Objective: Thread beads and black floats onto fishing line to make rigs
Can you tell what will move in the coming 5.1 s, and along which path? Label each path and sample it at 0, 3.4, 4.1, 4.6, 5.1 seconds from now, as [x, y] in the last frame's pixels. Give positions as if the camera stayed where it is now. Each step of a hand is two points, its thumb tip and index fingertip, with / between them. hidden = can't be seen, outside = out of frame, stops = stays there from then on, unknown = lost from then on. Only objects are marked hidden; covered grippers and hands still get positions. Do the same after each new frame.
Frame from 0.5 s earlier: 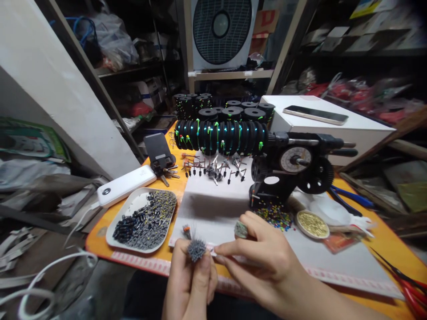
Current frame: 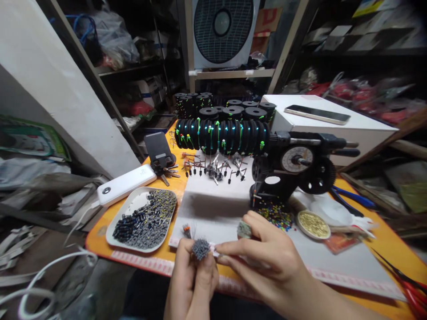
roller of black foam spools: [222, 136] [222, 136] [206, 141] [203, 140] [207, 135]
left hand: [236, 246]/[236, 261] [244, 202]/[254, 197] [225, 127]/[227, 115] [219, 128]/[218, 116] [244, 190]/[250, 183]

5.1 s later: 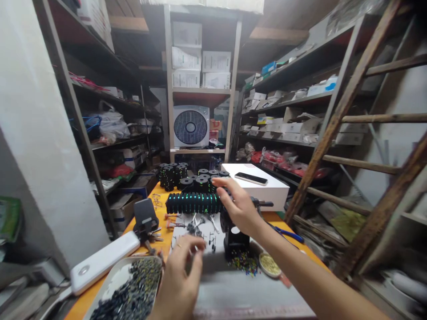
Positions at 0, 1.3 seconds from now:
right hand: [243, 189]/[240, 180] [333, 318]/[309, 289]

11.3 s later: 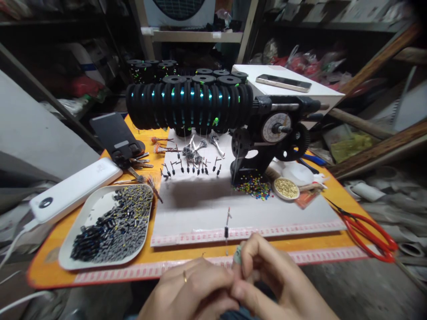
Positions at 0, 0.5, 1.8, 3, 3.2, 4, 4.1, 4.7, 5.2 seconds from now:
fishing line rig with black float: [226, 232] [237, 238] [229, 226] [210, 224] [208, 218] [222, 225] [222, 225] [213, 221] [220, 227]
left hand: [258, 307]/[265, 283] [263, 306]/[272, 282] [271, 259]/[283, 238] [240, 244]/[251, 256] [242, 236]/[251, 247] [254, 244]/[262, 253] [253, 243]/[259, 252] [251, 244]/[262, 248] [245, 248]/[249, 256]
right hand: [254, 272]/[271, 281] [252, 284]/[269, 281] unknown

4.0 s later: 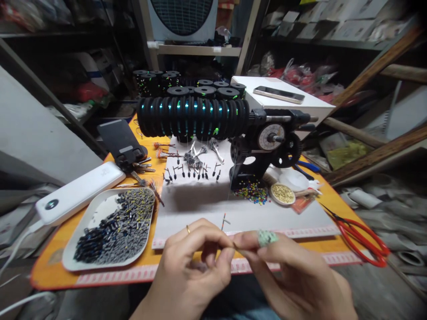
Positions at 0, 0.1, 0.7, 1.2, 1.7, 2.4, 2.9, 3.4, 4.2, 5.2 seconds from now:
fishing line rig with black float: [223, 227] [224, 226] [215, 222] [222, 228] [217, 227] [216, 228] [219, 230] [220, 231] [229, 213] [239, 217]
left hand: [253, 245]/[261, 253] [252, 244]/[258, 252] [250, 245]/[261, 247] [244, 249]/[249, 256] [244, 247]/[250, 255] [244, 252]/[253, 250] [250, 249]/[254, 259] [253, 251]/[250, 258] [235, 238]/[250, 235] [238, 232]/[243, 236]
right hand: [279, 253]/[282, 258] [276, 245]/[274, 237] [267, 244]/[258, 251] [262, 245]/[251, 254] [264, 251]/[255, 249] [264, 249]/[262, 256] [256, 251]/[252, 260] [264, 259]/[256, 249] [264, 236]/[259, 242] [263, 234]/[259, 237]

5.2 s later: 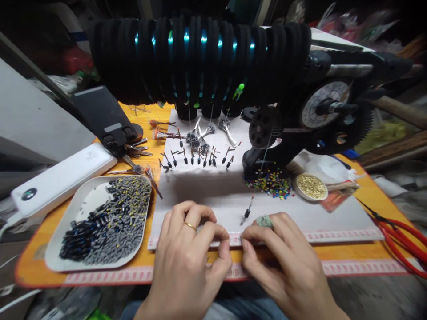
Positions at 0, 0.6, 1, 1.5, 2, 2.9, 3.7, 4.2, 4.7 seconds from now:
fishing line rig with black float: [247, 213] [228, 212] [236, 211] [236, 212] [243, 211] [251, 211] [249, 209] [263, 242] [249, 239]
left hand: [245, 232]/[251, 238] [244, 234]/[250, 239] [242, 234]/[249, 237] [242, 233]/[249, 237] [243, 234]/[250, 237] [243, 233]/[251, 239] [242, 233]/[250, 238] [280, 276]/[302, 271] [315, 264]/[326, 279]
right hand: [276, 236]/[272, 240] [274, 237]/[271, 239] [281, 236]/[278, 241] [284, 238]/[280, 240] [290, 238]/[287, 241] [292, 238]/[289, 240] [293, 238]/[290, 241] [318, 289]/[307, 296] outside

